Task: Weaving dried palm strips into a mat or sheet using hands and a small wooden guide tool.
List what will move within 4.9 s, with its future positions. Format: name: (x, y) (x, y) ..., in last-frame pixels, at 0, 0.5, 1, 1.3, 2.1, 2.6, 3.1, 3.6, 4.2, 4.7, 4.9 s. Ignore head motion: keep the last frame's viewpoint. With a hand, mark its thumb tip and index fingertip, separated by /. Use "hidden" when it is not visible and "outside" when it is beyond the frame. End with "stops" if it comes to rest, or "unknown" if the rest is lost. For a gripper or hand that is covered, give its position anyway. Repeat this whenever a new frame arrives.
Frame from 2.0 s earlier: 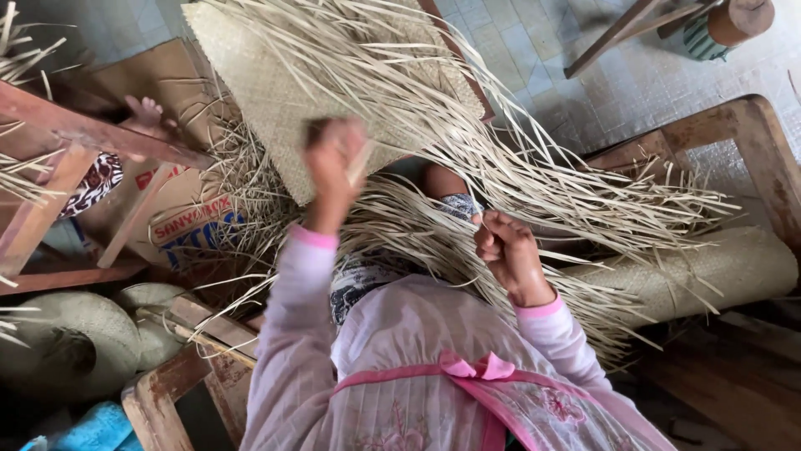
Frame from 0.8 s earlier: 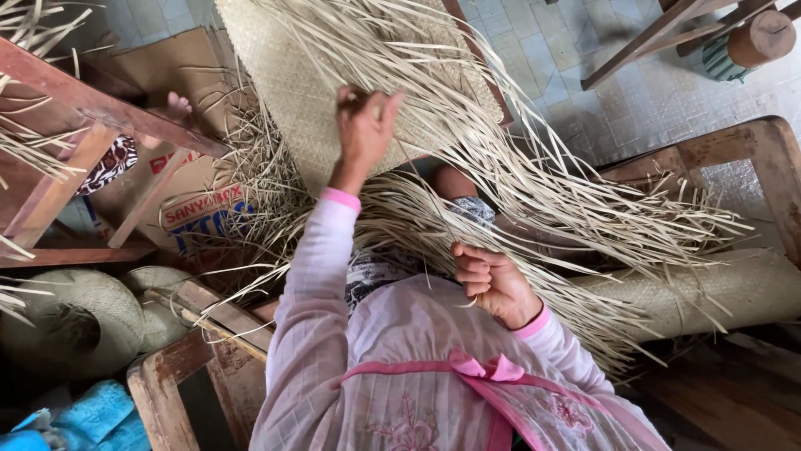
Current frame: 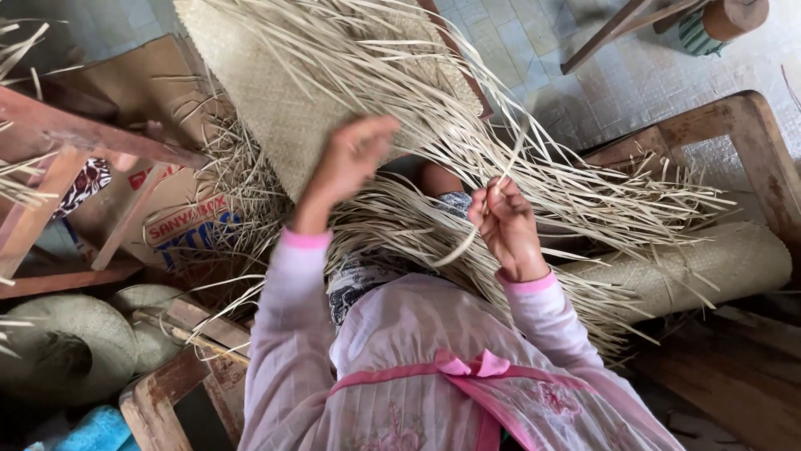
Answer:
small flat wooden tool: hidden hidden (166, 33) (230, 76) (239, 73) (432, 272) (508, 246) (495, 220) (243, 179) (378, 230) (452, 257)
dried palm strip: (493, 194) (551, 170) (543, 133) (524, 156) hidden hidden hidden hidden hidden hidden hidden
dried palm strip: hidden hidden hidden hidden hidden (487, 231) (543, 224) (580, 211) (494, 247) (427, 228) (455, 236)
left hand: (386, 143)/(397, 121) (241, 149)/(240, 163) outside (276, 26)/(276, 38) (294, 33)/(299, 2) (447, 222)/(446, 246) (490, 244)/(507, 232) (497, 217)/(500, 216) (245, 181)/(231, 198) (360, 221)/(362, 213) (453, 243)/(449, 239)
right hand: (490, 192)/(488, 189) (694, 179)/(698, 170) (718, 229)/(724, 224) (719, 225)/(718, 234) (609, 231)/(611, 226) (495, 231)/(491, 222) (523, 241)/(520, 235) (511, 219)/(510, 216) (745, 248)/(740, 246) (495, 215)/(488, 213) (462, 239)/(454, 237)

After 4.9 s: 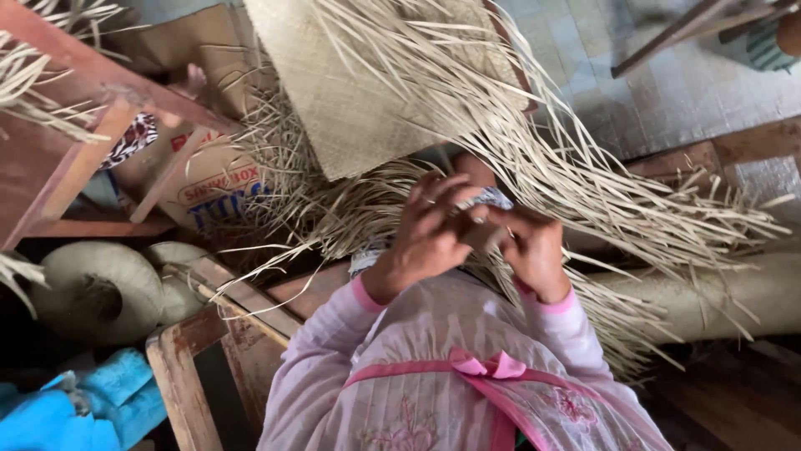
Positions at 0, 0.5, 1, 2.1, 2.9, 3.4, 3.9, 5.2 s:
small flat wooden tool: (486, 236) (518, 212) (478, 187) (356, 89) (496, 207) (453, 167) (351, 89) (501, 163)
dried palm strip: (491, 215) (419, 174) (422, 186) (427, 197) (474, 220) (431, 188) (417, 185) (427, 156)
left hand: (489, 221)/(485, 216) (498, 213)/(489, 205) (484, 196)/(468, 206) (375, 94)/(355, 110) (487, 211)/(476, 204) (468, 168)/(450, 180) (371, 95)/(353, 112) (508, 170)/(482, 176)
right hand: (496, 220)/(488, 217) (497, 221)/(501, 234) (470, 223)/(477, 240) (490, 260)/(489, 273) (486, 218)/(490, 230) (463, 209)/(465, 219) (474, 243)/(476, 255) (478, 202)/(483, 212)

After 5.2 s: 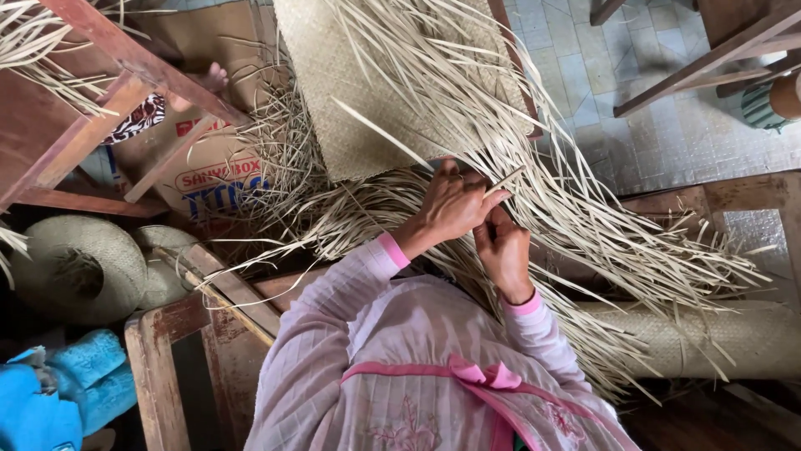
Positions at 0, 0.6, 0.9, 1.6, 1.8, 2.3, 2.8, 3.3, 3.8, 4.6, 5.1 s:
small flat wooden tool: (503, 183) (413, 110) (361, 91) (503, 187) (490, 175) (422, 119) (359, 95) (503, 176) (505, 179) (440, 102) (512, 130)
dried palm strip: (432, 169) (450, 209) (468, 194) (434, 172) (433, 176) (452, 204) (456, 175) (505, 215) (499, 210) (468, 197) (620, 247)
left hand: (509, 190)/(483, 194) (429, 119)/(406, 130) (379, 94)/(375, 102) (515, 190)/(494, 195) (503, 187)/(483, 191) (434, 126)/(417, 138) (377, 99)/(370, 113) (520, 184)/(500, 196) (516, 190)/(491, 203) (457, 106)/(439, 114) (527, 143)/(544, 146)
right hand: (477, 219)/(480, 229) (485, 265)/(483, 273) (517, 257)/(513, 261) (478, 217)/(478, 224) (475, 218)/(474, 224) (476, 246)/(475, 255) (517, 240)/(510, 254) (505, 213)/(506, 219) (489, 219)/(492, 221) (490, 241)/(490, 248) (660, 193)/(661, 191)

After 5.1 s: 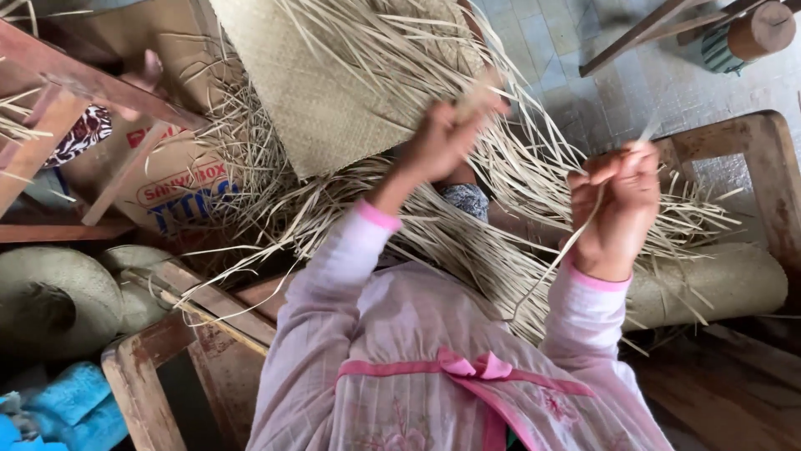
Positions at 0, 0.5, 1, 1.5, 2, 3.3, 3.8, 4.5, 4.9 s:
small flat wooden tool: (473, 100) (434, 139) (392, 180) (454, 161) (444, 149) (360, 91) (489, 190) (428, 133) (344, 92)
dried palm strip: (593, 210) (526, 141) (487, 179) (442, 151) (443, 175) (438, 189) (469, 181) (453, 202) (435, 178)
left hand: (489, 113)/(508, 114) (243, 127)/(241, 123) (416, 191)/(419, 192) (465, 166)/(445, 175) (456, 155)/(439, 165) (373, 84)/(362, 115) (513, 193)/(492, 196) (455, 133)/(428, 146) (363, 91)/(349, 108)
right hand: (627, 150)/(628, 148) outside (482, 177)/(484, 175) (491, 217)/(497, 208) (466, 194)/(466, 189) (513, 252)/(517, 255) (491, 214)/(497, 216) (483, 237)/(483, 237) (519, 239)/(523, 238)

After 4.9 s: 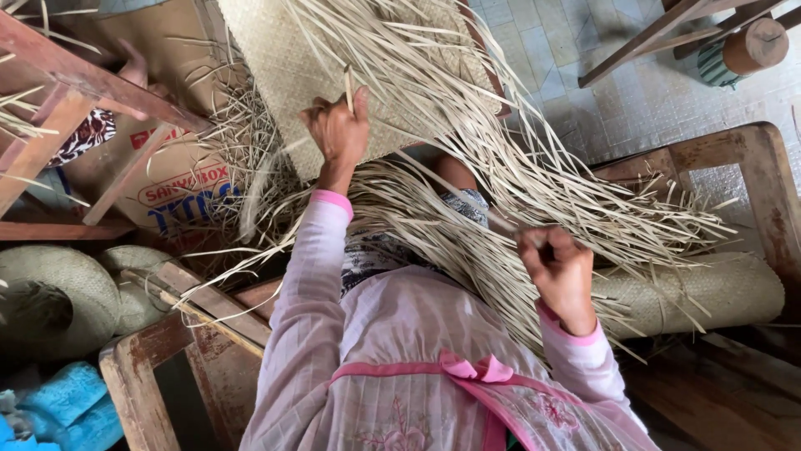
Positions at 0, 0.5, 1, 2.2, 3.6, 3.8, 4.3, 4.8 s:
small flat wooden tool: (349, 94) (468, 177) (463, 157) (448, 193) (439, 146) (410, 124) (383, 109) (485, 191)
dried palm strip: (438, 179) (489, 196) (487, 194) (472, 229) (447, 187) (440, 186) (441, 184) (464, 205)
left hand: (368, 93)/(354, 111) (490, 150)/(477, 191) (470, 140)/(464, 170) (463, 206)/(445, 211) (456, 142)/(434, 153) (430, 116)/(411, 132) (399, 103)/(379, 110) (500, 192)/(476, 202)
right hand: (520, 241)/(524, 240) (490, 200)/(488, 211) (489, 199)/(489, 208) (472, 234)/(472, 229) (464, 216)/(461, 222) (471, 235)/(469, 240) (509, 229)/(506, 228) (480, 219)/(480, 216)

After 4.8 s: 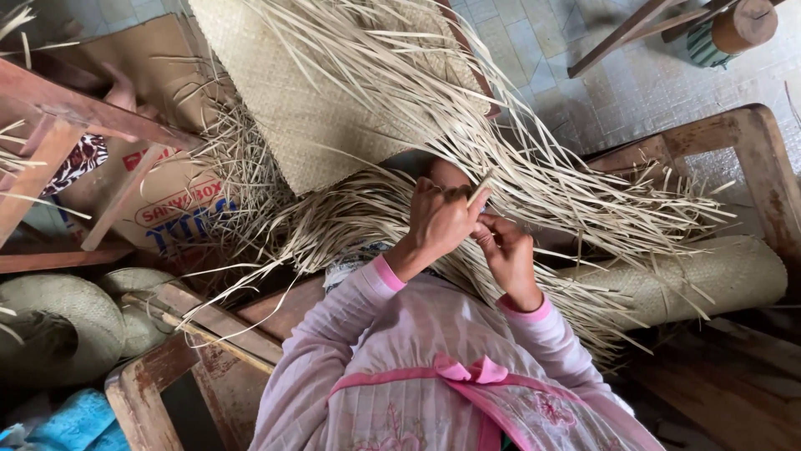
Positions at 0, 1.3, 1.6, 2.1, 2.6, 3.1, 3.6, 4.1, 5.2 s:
small flat wooden tool: (477, 195) (395, 123) (433, 142) (470, 181) (417, 130) (443, 160) (442, 169) (397, 114) (459, 175)
dried palm strip: (457, 210) (469, 218) (435, 186) (443, 206) (448, 210) (466, 216) (444, 216) (449, 186) (466, 219)
left hand: (491, 196)/(469, 206) (408, 117)/(388, 136) (447, 146)/(424, 165) (479, 191)/(456, 201) (425, 133)/(406, 147) (473, 168)/(450, 174) (465, 157)/(441, 186) (419, 114)/(400, 133) (472, 176)/(456, 206)
right hand: (473, 223)/(473, 220) (544, 273)/(541, 273) (544, 233)/(553, 213) (459, 224)/(460, 227) (482, 250)/(481, 253) (489, 231)/(487, 235) (474, 246)/(474, 247) (500, 208)/(502, 219) (479, 225)/(472, 226)

